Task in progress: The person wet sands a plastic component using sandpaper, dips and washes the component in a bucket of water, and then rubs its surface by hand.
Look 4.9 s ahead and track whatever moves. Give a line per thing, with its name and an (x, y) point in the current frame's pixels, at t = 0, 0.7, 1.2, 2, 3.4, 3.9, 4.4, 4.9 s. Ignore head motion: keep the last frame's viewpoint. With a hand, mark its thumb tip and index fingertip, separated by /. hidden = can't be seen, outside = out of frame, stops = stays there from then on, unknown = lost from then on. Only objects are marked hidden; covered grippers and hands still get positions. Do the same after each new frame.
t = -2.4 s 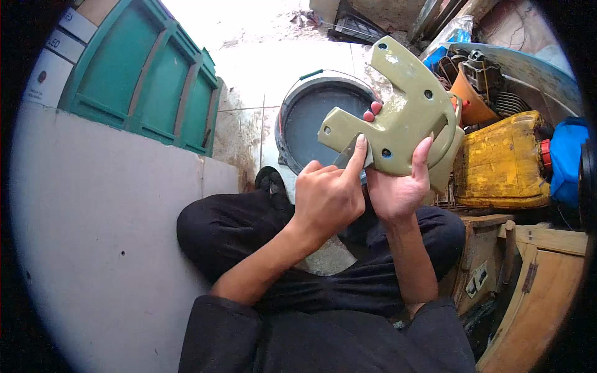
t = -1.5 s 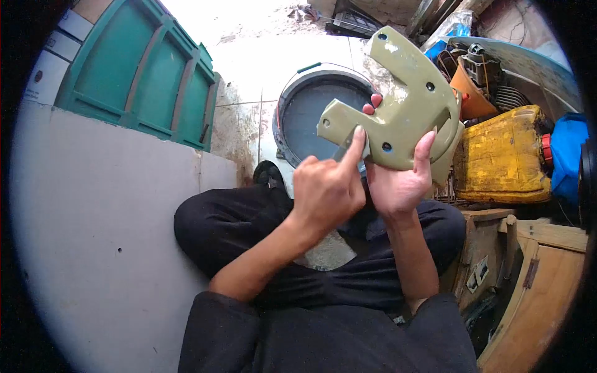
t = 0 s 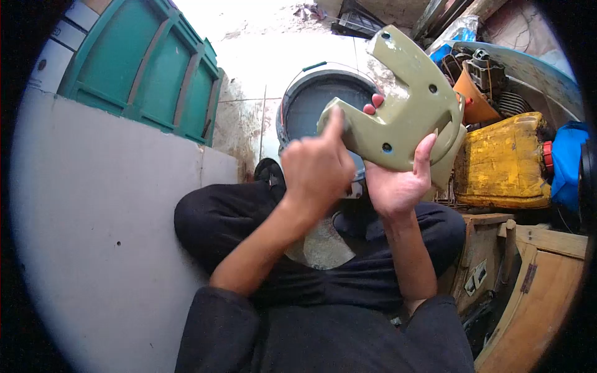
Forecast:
olive green U-shaped plastic component: hidden (408, 113) (410, 114) (417, 119) (426, 123) (404, 124) (405, 132) (413, 135)
small gray sandpaper piece: (336, 126) (330, 121) (336, 130) (367, 157) (359, 107) (343, 110) (364, 131) (382, 147)
left hand: (335, 145)/(332, 108) (329, 137)/(322, 101) (336, 150)/(335, 110) (363, 182)/(378, 144) (351, 124)/(363, 101) (333, 125)/(348, 102) (347, 150)/(372, 124) (357, 168)/(393, 142)

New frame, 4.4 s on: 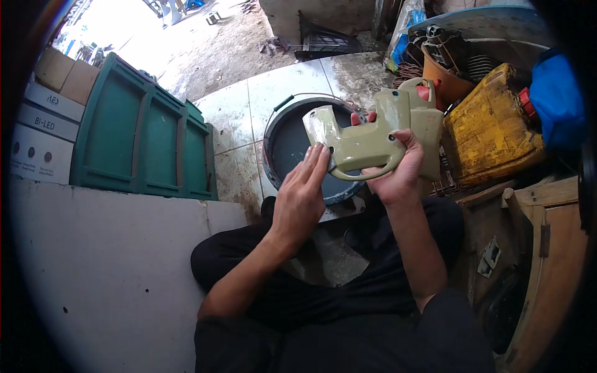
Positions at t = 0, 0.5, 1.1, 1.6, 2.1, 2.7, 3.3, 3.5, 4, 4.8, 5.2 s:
small gray sandpaper piece: (323, 158) (342, 166) (330, 150) (343, 159) (349, 171) (334, 153) (322, 143) (343, 161) (346, 169) (346, 170) (319, 140)
left hand: (313, 178)/(327, 149) (326, 191)/(349, 160) (321, 177)/(334, 143) (332, 182)/(351, 154) (327, 185)/(352, 158) (322, 179)/(344, 151) (317, 175)/(333, 142) (328, 185)/(352, 158) (330, 192)/(355, 167) (331, 191)/(353, 165) (313, 162)/(325, 134)
right hand: (395, 131)/(370, 111) (402, 144)/(389, 119) (406, 145)/(391, 119) (410, 141)/(390, 114) (407, 142)/(387, 115) (405, 144)/(382, 118) (404, 143)/(382, 116) (405, 143)/(386, 116) (399, 139)/(378, 114) (400, 145)/(384, 116) (402, 145)/(380, 115)

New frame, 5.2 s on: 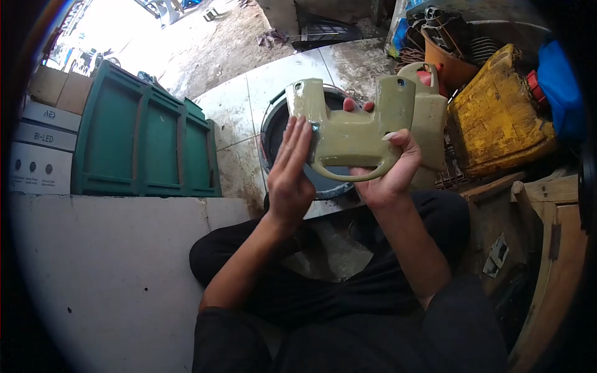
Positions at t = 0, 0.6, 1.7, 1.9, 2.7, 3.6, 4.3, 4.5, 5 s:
olive green U-shaped plastic component: (351, 133) (350, 136) (344, 147) (346, 145) (345, 148) (344, 139) (344, 129) (361, 127) (375, 117)
small gray sandpaper piece: (306, 133) (299, 135) (292, 140) (298, 143) hidden (309, 153) (313, 142) (343, 153) (333, 148)
left hand: (301, 157)/(311, 126) (303, 160)/(315, 133) (290, 190)/(308, 135) (299, 198)/(316, 138) (248, 140)/(268, 99) (339, 218)/(337, 158) (316, 160)/(325, 137) (337, 181)/(355, 155) (316, 171)/(331, 140)
right hand: (396, 135)/(371, 103) (396, 131)/(364, 103) (390, 136)/(349, 110) (393, 133)/(350, 105) (394, 136)/(346, 104) (392, 125)/(350, 95) (387, 128)/(346, 85) (397, 110)/(352, 87) (421, 111)/(375, 76)

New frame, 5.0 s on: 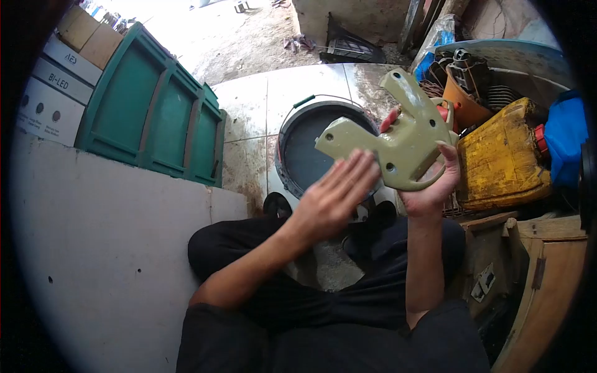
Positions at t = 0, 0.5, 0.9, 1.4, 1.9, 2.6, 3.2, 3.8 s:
olive green U-shaped plastic component: (409, 143) (398, 146) (398, 147) (400, 148) (399, 147) (396, 146) (398, 148) (396, 144)
small gray sandpaper piece: (365, 162) (333, 143) (338, 149) (358, 167) (346, 159) (356, 161) (356, 166) (336, 143)
left hand: (343, 181)/(365, 155) (326, 173)/(338, 139) (330, 174)/(345, 142) (337, 186)/(359, 155) (334, 182)/(354, 152) (338, 183)/(363, 153) (333, 186)/(360, 158) (325, 168)/(344, 136)
right hand: (451, 146)/(413, 106) (435, 148)/(403, 109) (433, 148)/(404, 110) (431, 149)/(407, 110) (427, 151)/(406, 114) (423, 152)/(403, 113) stops

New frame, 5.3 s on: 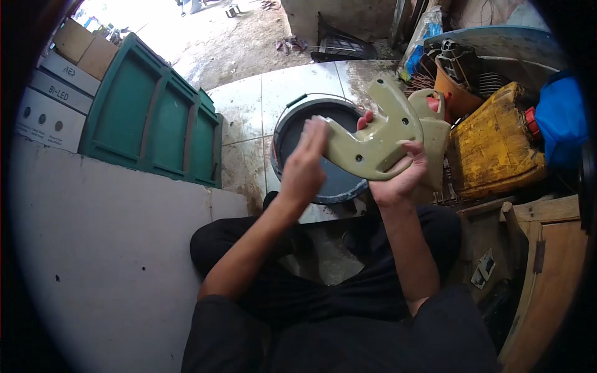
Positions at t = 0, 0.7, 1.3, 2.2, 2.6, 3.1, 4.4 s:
olive green U-shaped plastic component: (381, 138) (387, 138) (389, 138) (392, 135) (393, 136) (387, 137) (384, 140)
small gray sandpaper piece: (316, 131) (362, 165) (362, 169) (316, 129) (303, 138) (300, 131) (314, 137)
left hand: (313, 156)/(320, 124) (342, 186)/(367, 163) (343, 187)/(370, 167) (304, 149)/(315, 130) (298, 138)/(300, 127) (298, 138)/(296, 127) (307, 160)/(321, 130)
right hand: (407, 142)/(385, 107) (410, 141)/(392, 107) (414, 140)/(394, 105) (422, 142)/(399, 103) (420, 142)/(400, 104) (415, 144)/(393, 105) (410, 146)/(389, 108)

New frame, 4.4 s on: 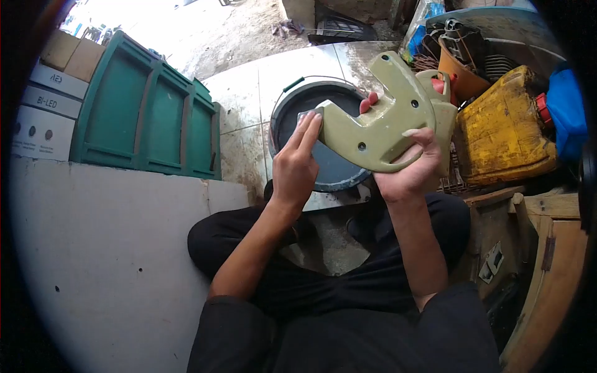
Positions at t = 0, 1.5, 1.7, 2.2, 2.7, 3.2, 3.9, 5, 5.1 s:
olive green U-shaped plastic component: (387, 124) (393, 123) (390, 124) (392, 123) (395, 124) (394, 118) (379, 121) (367, 127) (377, 123)
small gray sandpaper piece: (311, 122) (345, 148) (321, 129) (313, 122) (337, 138) (324, 131) (355, 149) (302, 120) (345, 148)
left hand: (304, 147)/(318, 115) (328, 170)/(353, 150) (318, 157)/(338, 135) (308, 149)/(322, 118) (323, 162)/(343, 134) (318, 159)/(336, 128) (332, 172)/(357, 144) (303, 148)/(309, 110) (331, 174)/(354, 144)
right hand: (417, 131)/(392, 89) (423, 130)/(401, 86) (420, 130)/(396, 87) (424, 132)/(398, 88) (431, 130)/(401, 90) (427, 134)/(399, 75) (410, 136)/(379, 80) (395, 141)/(364, 84) (403, 137)/(377, 81)

